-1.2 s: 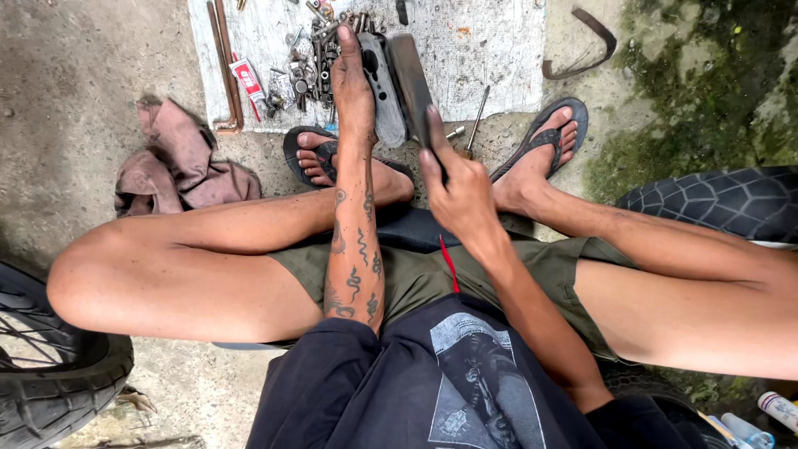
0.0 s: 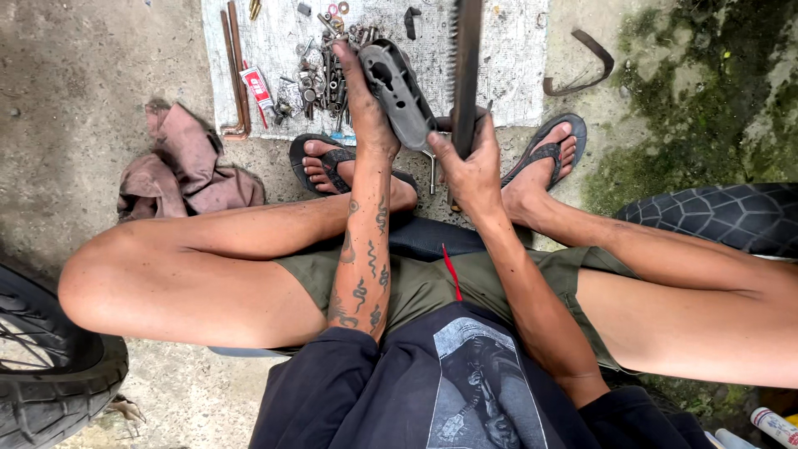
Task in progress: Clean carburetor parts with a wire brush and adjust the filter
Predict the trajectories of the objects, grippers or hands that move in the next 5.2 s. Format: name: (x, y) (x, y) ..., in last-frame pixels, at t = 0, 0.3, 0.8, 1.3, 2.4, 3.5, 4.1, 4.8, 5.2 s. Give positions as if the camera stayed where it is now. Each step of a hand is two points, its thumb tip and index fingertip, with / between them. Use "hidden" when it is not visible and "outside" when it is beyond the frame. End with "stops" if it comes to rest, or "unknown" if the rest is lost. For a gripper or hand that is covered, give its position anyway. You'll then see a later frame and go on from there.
gray oval metal carburetor part: (398, 94) (425, 81) (401, 78) (414, 87) (415, 92) (432, 84) (400, 87) (390, 87) (424, 91)
wooden-handled wire brush: (465, 72) (474, 68) (434, 114) (438, 90) (441, 99) (468, 94) (430, 113) (415, 151) (505, 58)
left hand: (340, 56)/(391, 61) (387, 57)/(448, 57) (378, 49)/(411, 60) (392, 53)/(425, 86) (392, 56)/(428, 85) (398, 67)/(435, 59) (374, 56)/(404, 71) (367, 47)/(380, 89) (400, 59)/(434, 64)
right hand: (431, 133)/(456, 120) (452, 118)/(461, 117) (444, 160)/(457, 122) (446, 133)/(459, 98) (450, 147)/(464, 110) (452, 126)/(459, 110) (437, 156)/(446, 116) (418, 189)/(427, 150) (489, 80)/(487, 80)

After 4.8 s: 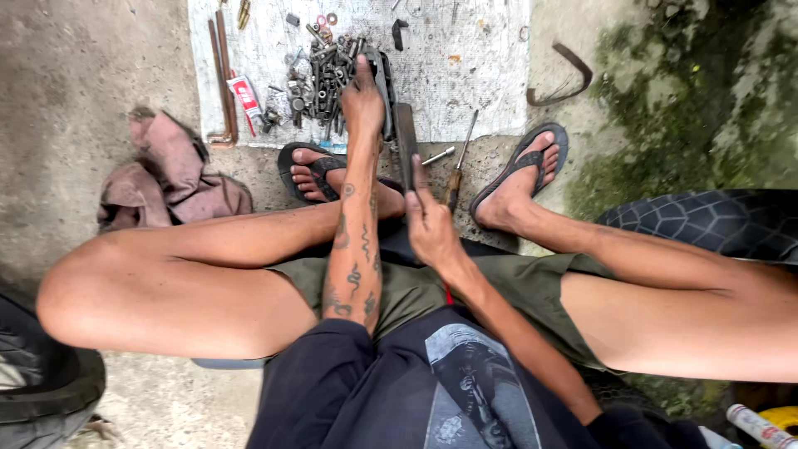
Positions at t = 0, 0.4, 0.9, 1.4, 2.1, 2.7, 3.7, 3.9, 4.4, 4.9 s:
gray oval metal carburetor part: (382, 95) (415, 99) (421, 104) (398, 101) (390, 90) (418, 109) (385, 96) (412, 115) (418, 105) (410, 101)
wooden-handled wire brush: (407, 157) (493, 68) (450, 108) (424, 138) (417, 138) (460, 108) (411, 139) (433, 97) (504, 63) (439, 97)
left hand: (358, 56)/(372, 97) (391, 67)/(425, 73) (395, 68)/(437, 80) (372, 68)/(397, 88) (366, 56)/(384, 86) (374, 74)/(427, 76) (364, 60)/(386, 84) (404, 75)/(419, 105) (408, 69)/(427, 87) (393, 70)/(414, 70)
right hand: (410, 195)/(419, 156) (479, 89)/(476, 89) (441, 137)/(433, 128) (431, 176)/(442, 137) (415, 181)/(433, 141) (444, 142)/(449, 146) (417, 178)/(425, 139) (433, 133)/(445, 93) (493, 83)/(486, 86) (442, 141)/(456, 99)

